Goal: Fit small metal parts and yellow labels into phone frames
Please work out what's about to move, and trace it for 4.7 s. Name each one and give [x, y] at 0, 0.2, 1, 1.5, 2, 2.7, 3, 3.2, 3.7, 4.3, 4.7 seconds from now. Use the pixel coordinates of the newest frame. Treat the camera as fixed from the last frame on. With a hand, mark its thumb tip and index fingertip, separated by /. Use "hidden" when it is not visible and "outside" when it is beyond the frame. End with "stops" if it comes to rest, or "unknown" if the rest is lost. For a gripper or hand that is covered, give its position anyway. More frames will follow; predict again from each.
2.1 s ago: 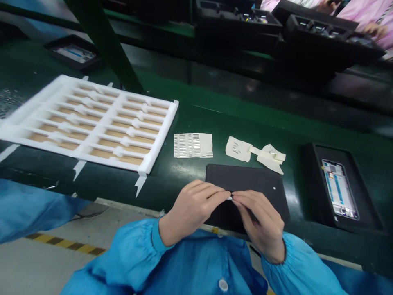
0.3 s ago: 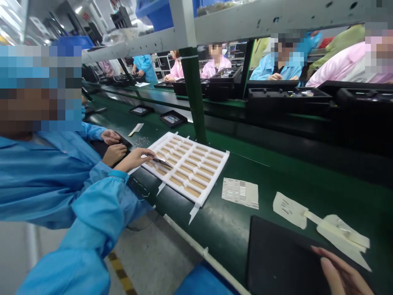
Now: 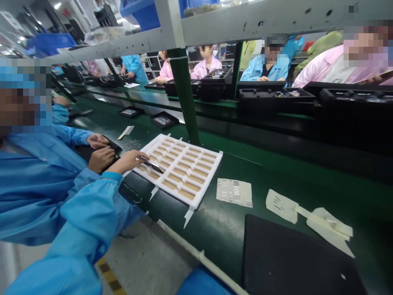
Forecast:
phone frame: [150, 165] [151, 165] [162, 161] stops
phone frame: outside outside outside [317, 260] [291, 270] [242, 234] [243, 236] [243, 237] [242, 236] [261, 240] [281, 249]
black plastic tray: outside outside outside outside [354, 172] [245, 137] stops
left hand: [153, 158]/[149, 160] [156, 154]/[152, 155] outside [302, 247]/[303, 238] [278, 253]/[278, 255] [245, 219]/[241, 226] [246, 219]/[241, 227] [246, 219]/[241, 227] [247, 220]/[241, 227] [259, 234]/[260, 234] [284, 255]/[287, 244]

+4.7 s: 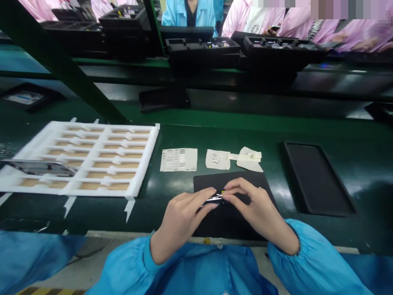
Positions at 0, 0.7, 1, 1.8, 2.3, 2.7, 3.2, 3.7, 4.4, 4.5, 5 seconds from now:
phone frame: [210, 200] [219, 202] [222, 203] [208, 207] [207, 211] [212, 213] [210, 211] [213, 205] [172, 203] stops
left hand: [213, 203]/[216, 192] [213, 203]/[216, 203] [217, 204]/[219, 202] [213, 212]/[220, 208] [215, 209]/[219, 213] [220, 214]/[221, 211] [217, 214]/[223, 214] [215, 206]/[222, 205] [179, 189]/[183, 189] stops
right hand: [225, 195]/[224, 192] [233, 202]/[235, 203] [234, 204]/[233, 206] [232, 214]/[222, 209] [228, 214]/[223, 209] [230, 219]/[222, 214] [229, 216]/[227, 208] [239, 202]/[238, 193] [188, 169]/[186, 172] [189, 168]/[187, 171] [218, 169]/[217, 169]

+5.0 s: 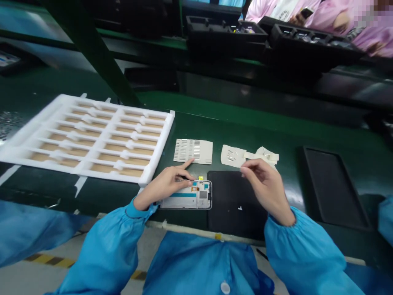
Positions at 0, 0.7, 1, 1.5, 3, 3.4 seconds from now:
phone frame: [186, 195] [249, 193] [249, 194] [249, 192] [232, 200] [237, 200]
small metal part: [241, 170] [268, 205] [265, 199] [263, 204] [241, 199] hidden
left hand: [193, 182]/[196, 182] [239, 192]/[248, 191] [240, 194]/[249, 192] [238, 194]/[248, 190] [233, 202]/[240, 200] [234, 200]/[245, 200]
right hand: [241, 166]/[239, 166] [274, 203]/[275, 202] [274, 199]/[274, 198] [273, 206]/[270, 201] [248, 205]/[240, 198] [305, 196]/[312, 186]

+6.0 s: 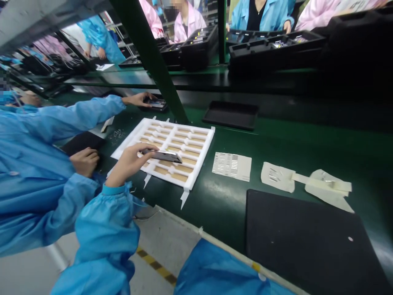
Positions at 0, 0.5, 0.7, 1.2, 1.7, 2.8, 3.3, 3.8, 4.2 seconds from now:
phone frame: [161, 156] [172, 155] [177, 157] [190, 153] hidden hidden hidden hidden hidden
phone frame: outside outside outside outside outside [321, 276] [268, 226] [237, 204] [242, 207]
black plastic tray: outside outside outside outside outside outside [283, 117] stops
left hand: [157, 153]/[157, 151] [171, 152]/[174, 150] [174, 152]/[175, 149] [229, 189]/[238, 176] [304, 275]/[324, 280] [293, 252]/[304, 243] [255, 216]/[256, 218] [240, 196]/[233, 202] [239, 196]/[234, 201]

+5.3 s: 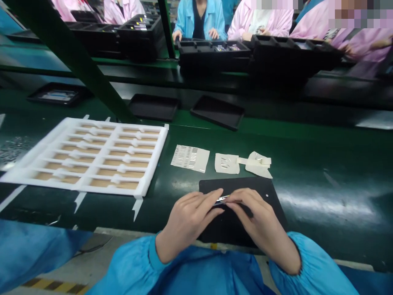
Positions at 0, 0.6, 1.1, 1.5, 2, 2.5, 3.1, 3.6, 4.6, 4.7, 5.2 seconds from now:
phone frame: [216, 201] [225, 206] [230, 208] [228, 208] [218, 204] [190, 191] [189, 195] [190, 191] [231, 209] [225, 212] [221, 214]
left hand: [218, 206]/[224, 194] [219, 208]/[224, 207] [227, 209]/[230, 210] [227, 212]/[231, 210] [219, 205]/[228, 204] [194, 178]/[197, 177] [193, 181]/[197, 180] [191, 182]/[197, 180] [217, 214]/[231, 206] [217, 216]/[224, 210] [217, 214]/[220, 214]
right hand: [232, 203]/[227, 204] [241, 207]/[239, 211] [243, 212]/[235, 214] [243, 215]/[234, 211] [238, 211]/[232, 204] [192, 144]/[191, 148] [193, 138]/[192, 141] [250, 199]/[248, 196] [251, 212]/[256, 213] [242, 214]/[239, 215] [238, 219]/[228, 217]

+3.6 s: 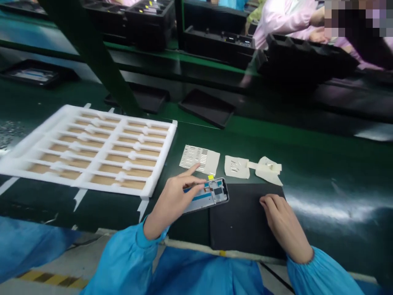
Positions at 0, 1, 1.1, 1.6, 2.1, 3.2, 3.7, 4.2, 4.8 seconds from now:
phone frame: [203, 195] [249, 219] [243, 222] [237, 223] [236, 224] [163, 201] [36, 166] [42, 157] hidden
left hand: [204, 186]/[210, 184] [233, 223]/[248, 216] [233, 225]/[241, 219] [233, 224]/[237, 223] [232, 224]/[236, 224] [129, 204]/[158, 190] [27, 157]/[28, 156] [61, 152]/[65, 138] [276, 191]/[277, 178]
right hand: [262, 206]/[258, 203] [271, 224]/[280, 227] [261, 225]/[263, 228] [255, 229]/[246, 227] [252, 231]/[243, 224] [299, 213]/[297, 212] [277, 203]/[274, 194] [275, 200]/[273, 193] [284, 171]/[279, 168]

